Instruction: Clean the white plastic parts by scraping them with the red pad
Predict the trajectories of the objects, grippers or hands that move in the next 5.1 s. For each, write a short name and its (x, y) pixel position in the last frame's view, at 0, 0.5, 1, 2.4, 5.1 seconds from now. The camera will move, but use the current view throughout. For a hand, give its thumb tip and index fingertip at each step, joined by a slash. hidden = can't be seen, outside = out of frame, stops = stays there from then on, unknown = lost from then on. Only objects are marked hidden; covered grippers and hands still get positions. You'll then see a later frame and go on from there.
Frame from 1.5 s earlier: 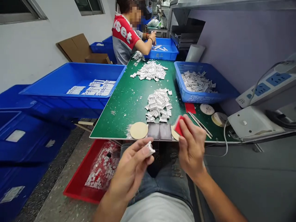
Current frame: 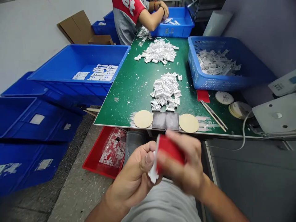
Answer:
red scraping pad: (169, 154) (194, 147) (208, 153) (188, 127) (190, 140)
white plastic part: (154, 169) (196, 143) hidden hidden hidden
left hand: (154, 153)/(155, 156) (214, 126)/(199, 126) (178, 97)/(181, 94) (155, 141)/(154, 134) (151, 161)/(132, 154)
right hand: (175, 143)/(167, 128) (199, 150)/(190, 135) (212, 149)/(203, 146) (193, 122)/(188, 115) (188, 138)/(187, 127)

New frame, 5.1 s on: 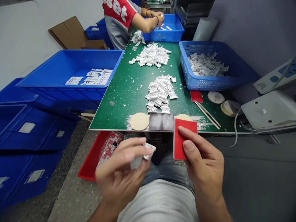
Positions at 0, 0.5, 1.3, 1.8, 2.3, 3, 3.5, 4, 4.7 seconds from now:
red scraping pad: (185, 139) (177, 118) (207, 179) (210, 144) (172, 120) (167, 155) (159, 165) (160, 128) (180, 147)
white plastic part: (147, 152) (157, 160) hidden hidden hidden hidden hidden hidden hidden
white plastic part: hidden hidden hidden (179, 108) (153, 159) (143, 142) hidden hidden (138, 151)
left hand: (148, 162)/(129, 156) (161, 159)/(139, 141) (204, 67)/(202, 57) (183, 102)/(179, 103) (152, 151)/(156, 149) (145, 145)/(124, 126) unknown
right hand: (183, 137)/(181, 126) (170, 133)/(168, 124) (230, 205)/(204, 194) (218, 143)/(203, 136) (176, 126)/(168, 119) (171, 150)/(163, 143) (165, 135)/(163, 122) (163, 135)/(158, 128) (187, 146)/(178, 144)

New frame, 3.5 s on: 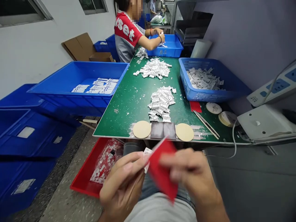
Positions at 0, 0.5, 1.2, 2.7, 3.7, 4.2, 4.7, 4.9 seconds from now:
red scraping pad: (163, 168) (164, 133) (183, 151) (188, 153) (172, 159) (201, 135) (214, 133) (215, 145)
white plastic part: hidden hidden (143, 153) (155, 164) (151, 153) (157, 149) (199, 184) hidden
right hand: (169, 139)/(167, 127) (166, 140)/(162, 133) (189, 150)/(181, 148) (191, 159)/(184, 152) (171, 148)/(170, 130) (196, 138)/(192, 128) (204, 134)/(198, 128) (209, 146)/(201, 140)

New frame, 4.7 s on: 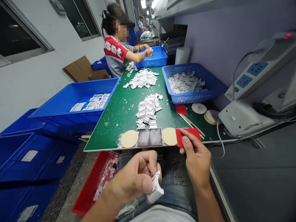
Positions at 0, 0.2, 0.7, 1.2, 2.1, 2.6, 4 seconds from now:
red scraping pad: (188, 137) (192, 148) (196, 156) (145, 169) (127, 173) (146, 134) (144, 143)
white plastic part: hidden hidden (161, 107) (152, 123) (125, 167) hidden (129, 164)
left hand: (154, 169)/(154, 165) (169, 88)/(170, 88) (162, 108)/(162, 107) (138, 164)/(144, 157) (131, 171)/(104, 156) unknown
right hand: (179, 139)/(175, 133) (186, 150)/(181, 144) (191, 155)/(183, 148) (153, 158)/(149, 150) (135, 161)/(132, 154) (142, 143)/(141, 138) (142, 148)/(140, 140)

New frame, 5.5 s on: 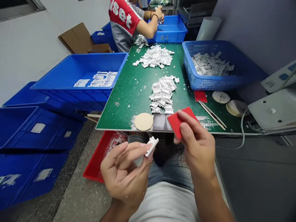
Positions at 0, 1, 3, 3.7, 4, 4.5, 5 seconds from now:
red scraping pad: (182, 123) (186, 157) (154, 157) (170, 139) (180, 130) (182, 148) (189, 165)
white plastic part: (152, 147) hidden hidden (149, 149) (141, 147) (155, 157) (164, 161)
right hand: (176, 130)/(172, 118) (189, 147)/(178, 139) (165, 147)/(155, 139) (166, 136)/(163, 124) (180, 131)/(178, 122) (175, 136)/(168, 129) (200, 172)/(187, 169)

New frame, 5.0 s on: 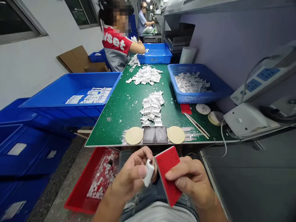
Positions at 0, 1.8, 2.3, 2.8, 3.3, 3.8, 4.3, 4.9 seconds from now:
red scraping pad: (169, 175) (159, 180) (144, 148) (151, 140) (150, 154) (165, 151) (169, 161) (171, 171)
white plastic part: hidden (137, 161) (136, 163) (135, 157) (135, 165) (134, 163) (139, 164) (148, 168)
left hand: (145, 165)/(148, 160) (135, 155)/(140, 150) (133, 159)/(139, 157) (135, 164)/(100, 153) (136, 164)/(130, 160) (135, 163)/(128, 162) (141, 166)/(136, 165) (149, 169)/(148, 163)
right hand: (178, 180)/(167, 179) (159, 165)/(148, 162) (153, 143)/(145, 138) (152, 155)/(147, 145) (146, 165)/(140, 155) (166, 152)/(161, 148) (174, 156)/(166, 153) (173, 168)/(158, 169)

